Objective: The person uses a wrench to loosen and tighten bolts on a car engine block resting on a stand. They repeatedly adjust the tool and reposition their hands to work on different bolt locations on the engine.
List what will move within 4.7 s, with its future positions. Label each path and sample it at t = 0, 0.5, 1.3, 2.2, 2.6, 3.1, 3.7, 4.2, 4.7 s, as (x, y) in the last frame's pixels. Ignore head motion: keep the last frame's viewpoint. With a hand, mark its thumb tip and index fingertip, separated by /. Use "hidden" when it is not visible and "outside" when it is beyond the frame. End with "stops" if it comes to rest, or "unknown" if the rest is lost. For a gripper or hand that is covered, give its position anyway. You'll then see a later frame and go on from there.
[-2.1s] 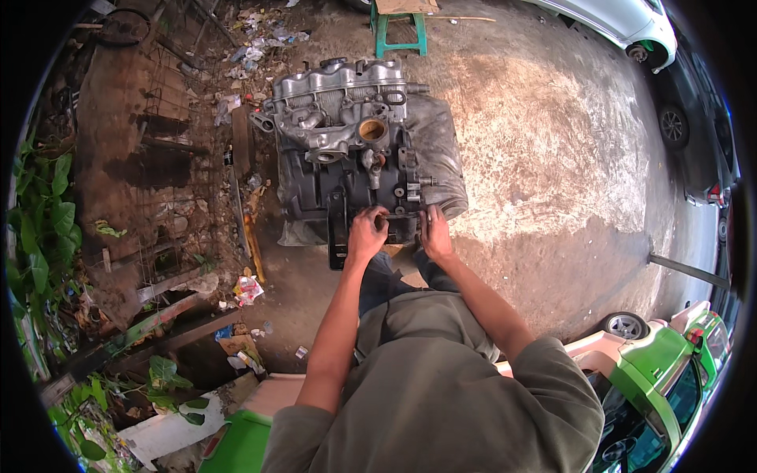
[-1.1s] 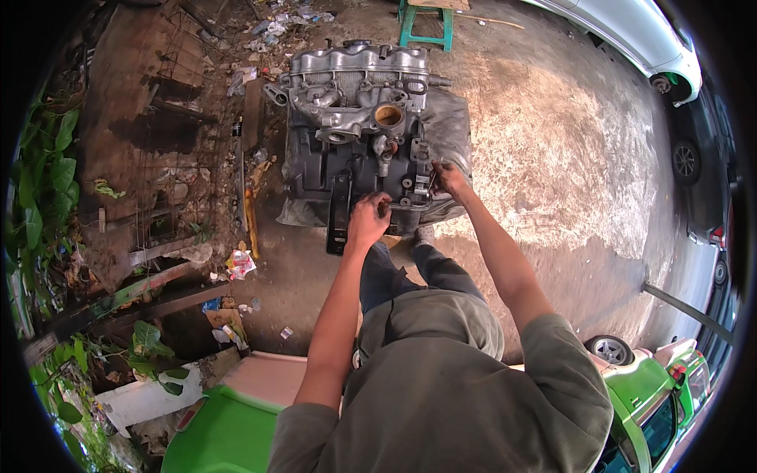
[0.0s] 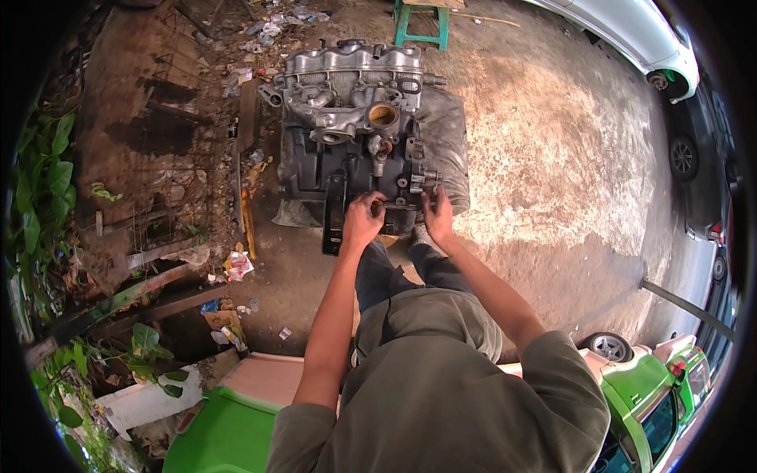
small metal wrench: (429, 199) (446, 198) (430, 178) (445, 185) (433, 179) (433, 177) (451, 196) (431, 179) (430, 203)
right hand: (426, 194)/(429, 191) (460, 196)/(455, 198) (429, 161)/(425, 174) (459, 172)/(445, 185) (435, 161)/(429, 177) (429, 172)/(434, 167) (466, 189)/(461, 196) (428, 162)/(428, 174) (428, 203)/(429, 199)

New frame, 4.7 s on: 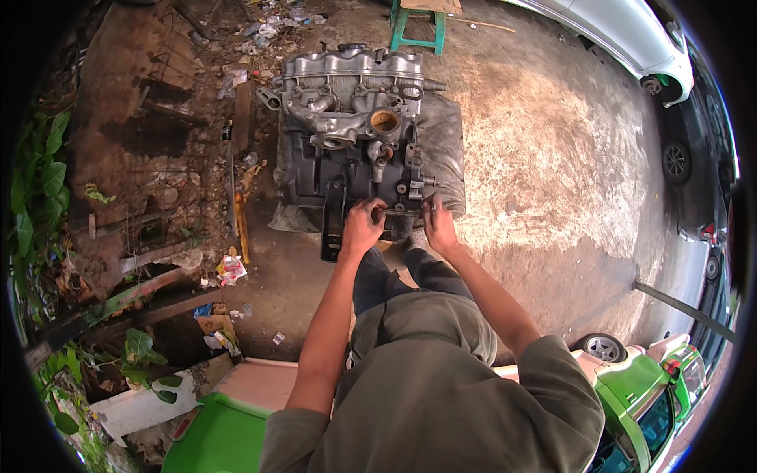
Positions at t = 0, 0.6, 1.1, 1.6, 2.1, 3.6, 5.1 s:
small metal wrench: (427, 208) (447, 192) (428, 182) (428, 199) (451, 202) (430, 201) (492, 211)
left hand: (379, 213)/(381, 205) (379, 212)/(381, 205) (380, 213)/(381, 205) (378, 212)/(380, 204) (377, 211)/(380, 205) (378, 211)/(380, 204) (473, 209)/(473, 205)
right hand: (426, 209)/(426, 204) (460, 178)/(449, 190) (430, 164)/(432, 176) (427, 193)/(426, 195) (463, 197)/(456, 200) (435, 201)/(437, 198) (488, 217)/(490, 214)

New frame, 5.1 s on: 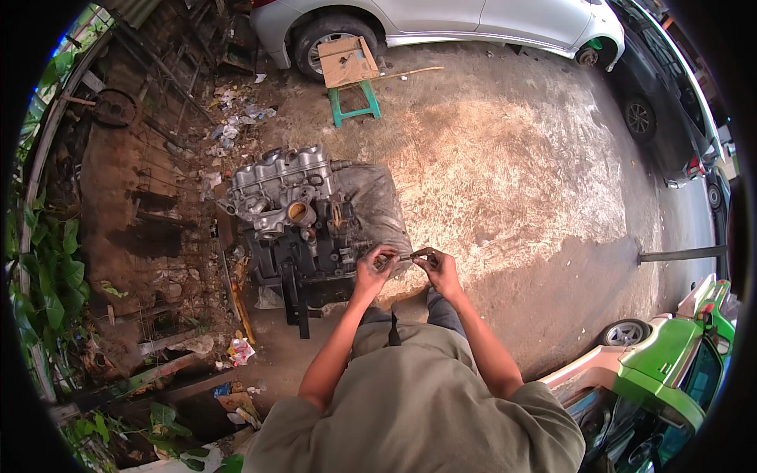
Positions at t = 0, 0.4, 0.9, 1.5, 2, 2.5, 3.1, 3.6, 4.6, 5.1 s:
small metal wrench: (418, 254) (462, 216) (441, 144) (401, 77) (376, 44) (359, 64) (362, 64) (360, 44) (417, 77) (423, 161)
dark metal bolt: (389, 259) (441, 222) (425, 153) (385, 81) (349, 56) (336, 68) (340, 71) hidden hidden hidden
left hand: (397, 258)/(396, 254) (449, 225)/(447, 222) (433, 153)/(429, 149) (391, 81)/(388, 77) (353, 56)/(352, 55) (340, 65)/(340, 66) (343, 71)/(343, 70) (349, 48)/(350, 50) (377, 90)/(383, 101) (381, 181)/(388, 199)
right hand: (414, 261)/(418, 257) (454, 220)/(454, 216) (434, 146)/(439, 146) (395, 76)/(399, 81) (374, 41)/(377, 50) (358, 62)/(356, 68) (362, 59)/(358, 67) (365, 35)/(359, 45) (421, 67)/(416, 78) (427, 149)/(422, 161)

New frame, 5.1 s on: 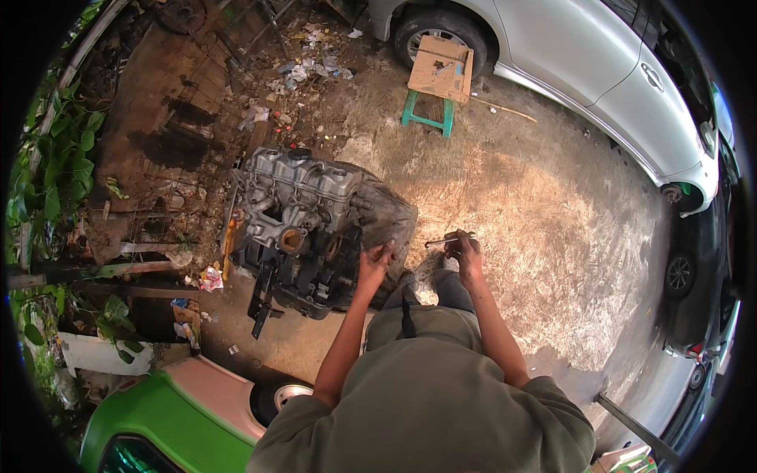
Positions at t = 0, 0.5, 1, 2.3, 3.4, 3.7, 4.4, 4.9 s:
small metal wrench: (448, 240) (423, 303) (399, 319) (374, 271) (366, 244) (369, 240) (373, 239) (376, 241)
left hand: (394, 242)/(391, 260) (373, 311)/(377, 325) (342, 310)/(348, 323) (335, 276)/(341, 253) stops
right hand: (460, 231)/(448, 238) (433, 295)/(423, 297) (405, 317)/(397, 313) (380, 263)/(379, 269) (364, 245)/(367, 250) (365, 244)/(367, 245) (383, 226)/(376, 229) (380, 230)/(375, 236)

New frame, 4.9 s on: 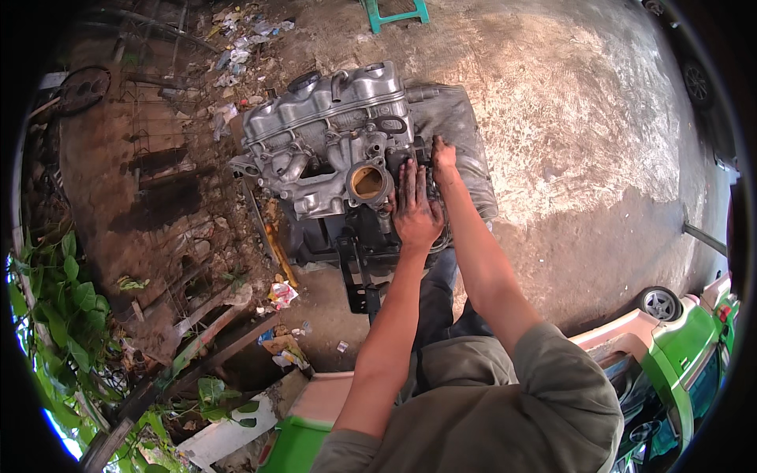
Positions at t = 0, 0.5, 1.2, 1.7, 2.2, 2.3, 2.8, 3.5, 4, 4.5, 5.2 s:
small metal wrench: (434, 148) hidden hidden (444, 201) (460, 181) (453, 175) (439, 171) hidden hidden (447, 195) (456, 167)
right hand: (433, 134)/(429, 144) (438, 137)/(434, 147) (440, 141)/(434, 152) (445, 189)/(448, 205) (461, 166)/(470, 155) (454, 155)/(461, 144) (430, 140)/(431, 140) (445, 162)/(444, 166) (445, 215)/(436, 193) (443, 200)/(441, 186) (451, 161)/(450, 169)

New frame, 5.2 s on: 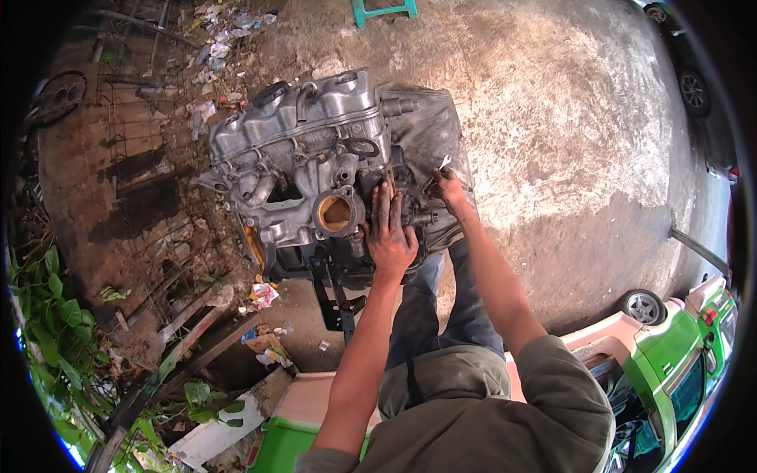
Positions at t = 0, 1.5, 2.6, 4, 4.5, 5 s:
small metal wrench: (438, 175) (430, 211) (418, 175) (428, 176) (415, 169) (430, 217)
right hand: (433, 169)/(432, 176) (429, 216)/(430, 202) (416, 165)/(420, 164) (426, 164)/(435, 165) (408, 162)/(413, 164) (432, 210)/(434, 202)

